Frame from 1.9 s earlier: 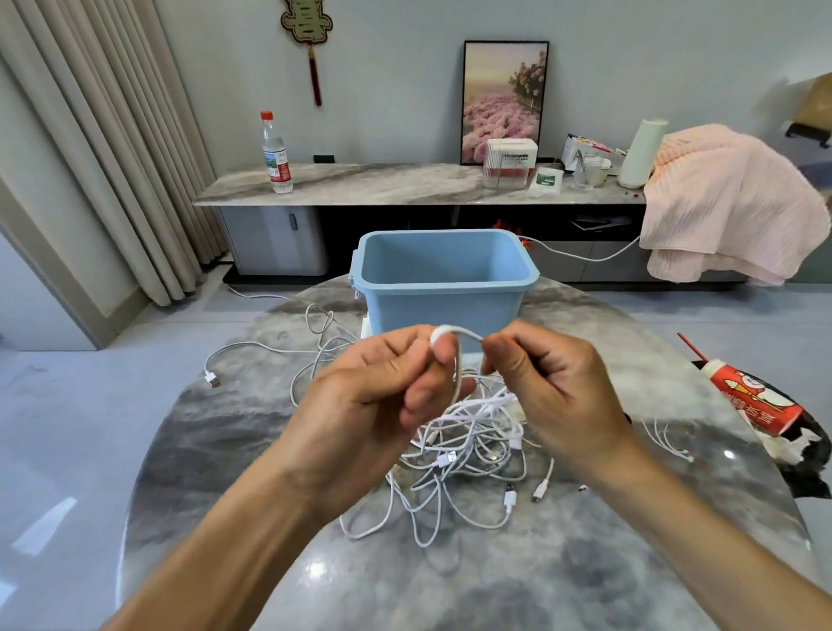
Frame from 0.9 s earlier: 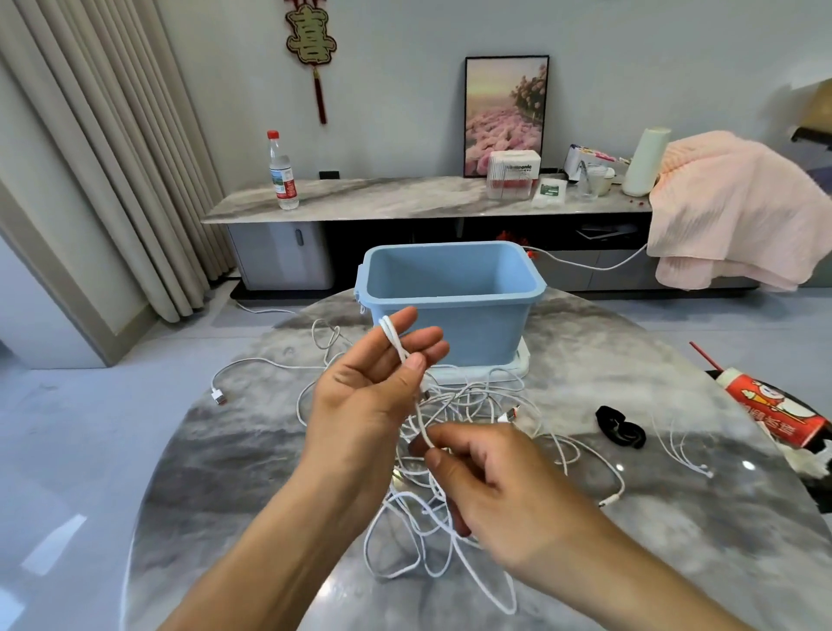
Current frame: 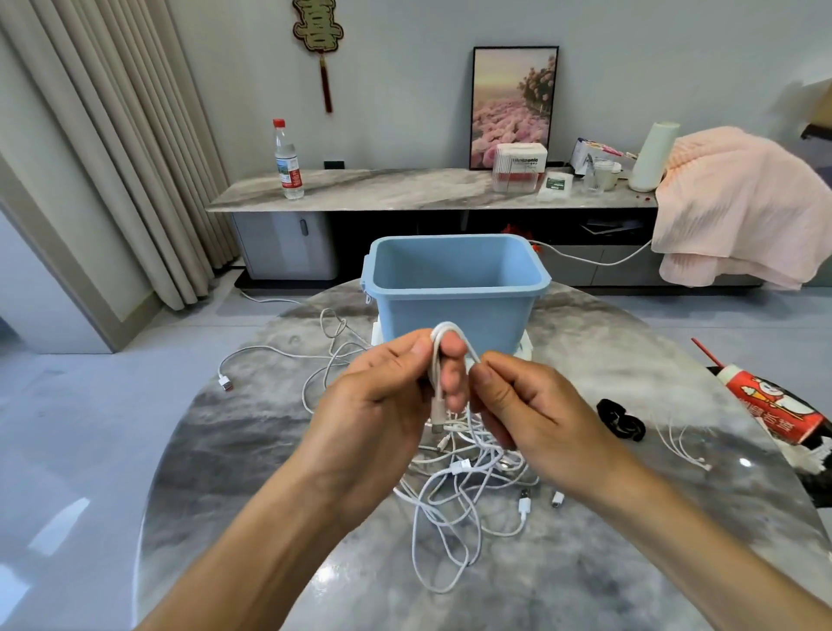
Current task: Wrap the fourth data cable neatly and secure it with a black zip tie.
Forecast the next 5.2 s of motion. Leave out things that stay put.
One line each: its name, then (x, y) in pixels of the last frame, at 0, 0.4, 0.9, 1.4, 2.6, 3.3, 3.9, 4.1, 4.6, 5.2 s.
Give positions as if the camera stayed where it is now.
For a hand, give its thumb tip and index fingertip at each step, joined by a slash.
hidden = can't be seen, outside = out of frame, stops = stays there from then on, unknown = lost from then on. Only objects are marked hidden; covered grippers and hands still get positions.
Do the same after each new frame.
white USB data cable: (445, 349) (416, 354) (215, 251) (383, 318) (441, 338) (512, 379) (412, 307) (321, 269) (180, 240) (300, 288)
left hand: (438, 344)/(467, 355) (399, 325)/(419, 315) (201, 238)/(183, 225) (382, 298)/(409, 284) (409, 321)/(429, 327) (494, 386)/(482, 415) (381, 303)/(394, 328) (289, 262)/(295, 276) (167, 248)/(157, 233) (297, 271)/(330, 248)
right hand: (463, 366)/(472, 411) (468, 420)/(449, 404) (501, 427)/(510, 434) (391, 430)/(382, 396) (461, 381)/(442, 396) (491, 409)/(555, 428) (488, 382)/(532, 417) (509, 367)/(512, 375) (512, 394)/(523, 410) (556, 438)/(513, 389)

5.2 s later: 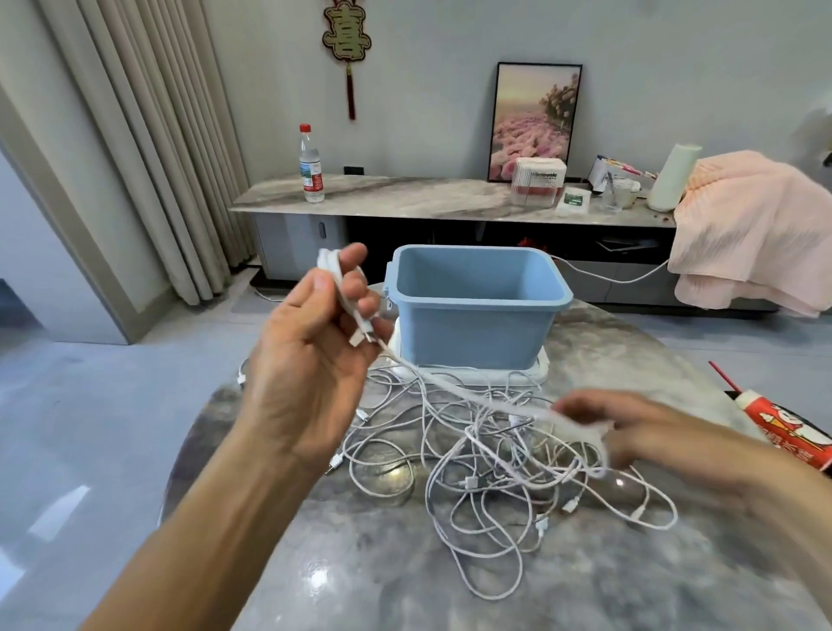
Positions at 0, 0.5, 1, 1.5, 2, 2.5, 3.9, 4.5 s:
white USB data cable: (346, 294) (462, 348) (410, 320) (424, 345) (457, 336) (506, 370) (540, 396) (480, 359)
left hand: (344, 278)/(377, 257) (456, 336)/(483, 318) (415, 322)/(436, 337) (406, 321)/(436, 310) (454, 351)/(472, 364) (490, 360)/(524, 402) (530, 399)/(560, 421) (478, 350)/(524, 354)
right hand: (588, 456)/(542, 403) (481, 434)/(471, 445) (431, 484)/(450, 511) (556, 412)/(579, 454) (509, 462)/(570, 489) (584, 343)/(608, 394) (561, 367)/(561, 371) (506, 373)/(496, 409)

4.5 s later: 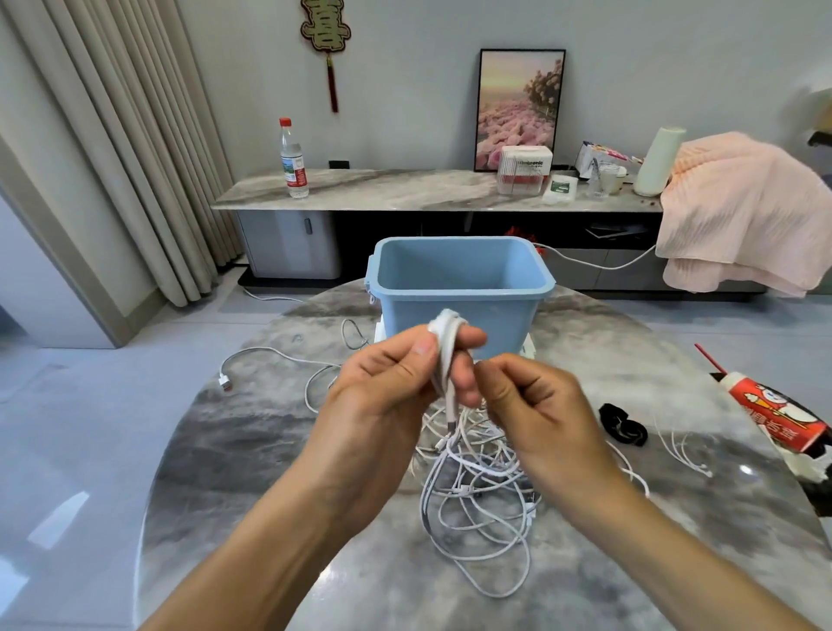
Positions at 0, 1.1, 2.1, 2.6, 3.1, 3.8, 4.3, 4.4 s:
white USB data cable: (447, 349) (469, 358) (472, 375) (400, 343) (482, 377) (432, 334) (499, 384) (505, 388)
left hand: (441, 339)/(488, 342) (446, 346)/(491, 365) (446, 357)/(467, 401) (386, 321)/(421, 329) (463, 367)/(479, 413) (436, 346)/(453, 355) (488, 385)/(485, 429) (492, 388)/(499, 435)
right hand: (475, 363)/(467, 399) (486, 379)/(470, 399) (518, 353)/(535, 389) (407, 446)/(407, 464) (511, 360)/(558, 393) (437, 418)/(476, 448) (486, 413)/(531, 408) (490, 410)/(523, 406)

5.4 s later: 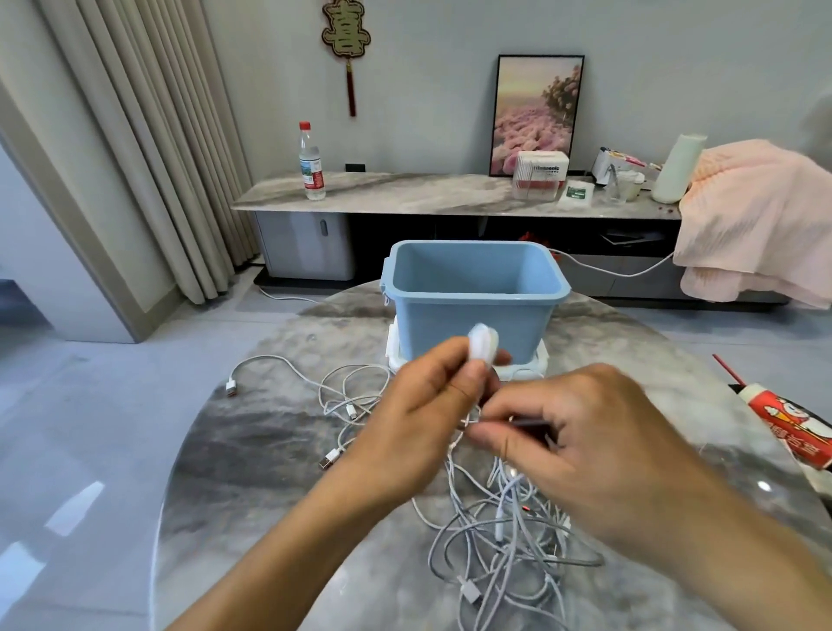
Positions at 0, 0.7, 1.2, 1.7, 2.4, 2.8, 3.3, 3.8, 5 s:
white USB data cable: (482, 346) (517, 389) (443, 328) (450, 332) (469, 364) (467, 365) (460, 372) (436, 389) (451, 408)
left hand: (476, 350)/(497, 359) (498, 374)/(519, 415) (415, 306)/(465, 321) (452, 349)/(474, 358) (451, 341)/(477, 364) (455, 343)/(481, 363) (437, 336)/(468, 369) (405, 340)/(418, 384) (455, 348)/(477, 364)
right hand: (465, 442)/(490, 454) (524, 369)/(549, 377) (482, 392)/(466, 418) (462, 412)/(479, 435) (502, 359)/(494, 381) (500, 375)/(511, 366) (486, 411)/(474, 368) (425, 435)/(429, 403) (455, 425)/(486, 452)

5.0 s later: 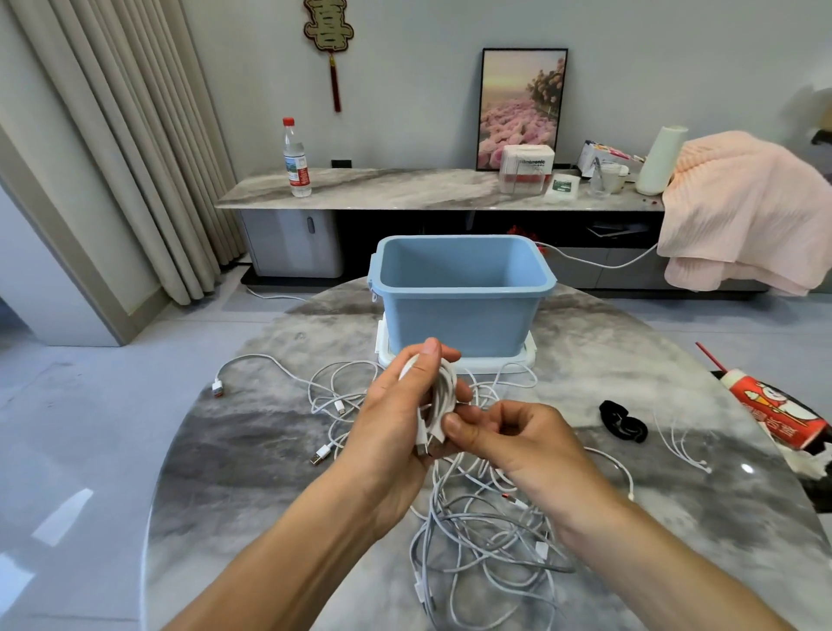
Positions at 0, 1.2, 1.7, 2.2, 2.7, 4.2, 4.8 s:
white USB data cable: (437, 401) (443, 420) (454, 428) (456, 408) (443, 391) (455, 409) (460, 405)
black cable tie strap: (621, 422) (628, 423) (610, 356) (515, 377) (485, 361) (474, 393) (496, 355)
left hand: (440, 341)/(461, 356) (460, 376)/(467, 390) (483, 390)/(482, 396) (508, 407)/(493, 389) (484, 391)/(483, 383) (450, 363)/(450, 386) (453, 334)/(469, 373)
right hand: (441, 417)/(473, 443) (619, 426)/(633, 432) (628, 355)/(649, 371) (548, 365)/(570, 385) (471, 384)/(468, 376) (471, 402)/(494, 422) (481, 382)/(486, 367)

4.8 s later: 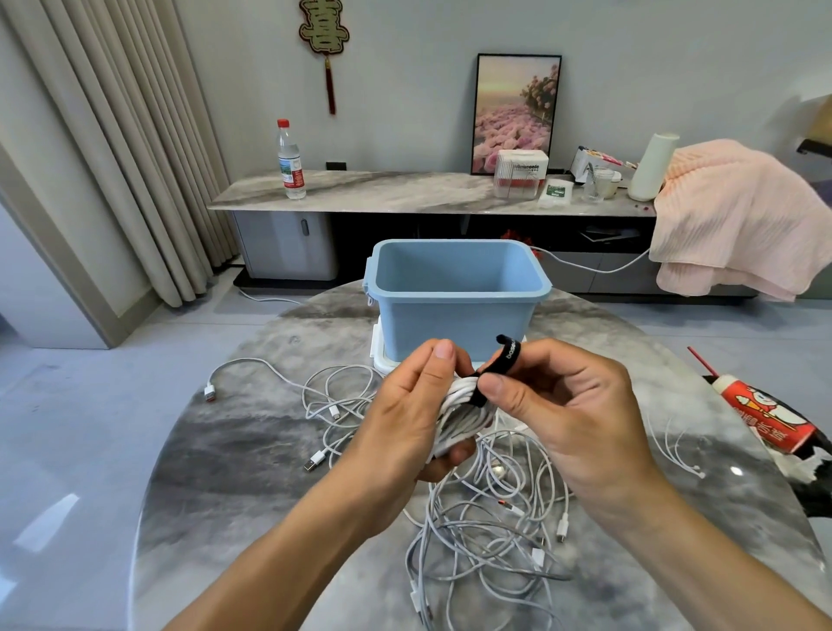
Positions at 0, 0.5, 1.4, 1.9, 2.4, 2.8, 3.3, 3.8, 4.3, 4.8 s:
white USB data cable: (459, 412) (457, 397) (454, 402) (465, 420) (461, 424) (453, 428) (449, 437) (455, 426) (479, 394) (515, 361)
black cable tie strap: (498, 364) (496, 353) (481, 390) (495, 407) (471, 391) (465, 377) (469, 375) (474, 373) (497, 375) (527, 336)
left hand: (453, 340)/(468, 380) (506, 399)/(470, 388) (512, 404)/(458, 354) (515, 425)/(491, 398) (475, 372)/(468, 382) (468, 362)/(460, 385) (470, 363)/(468, 374) (467, 365)/(460, 392) (538, 443)/(507, 341) (463, 377)/(446, 374)
right hand: (481, 390)/(485, 375) (497, 373)/(492, 362) (483, 377)/(454, 390) (496, 390)/(489, 448) (468, 398)/(471, 377) (470, 389)/(476, 391) (479, 395)/(474, 393) (463, 389)/(483, 384) (499, 361)/(473, 379) (517, 354)/(499, 359)

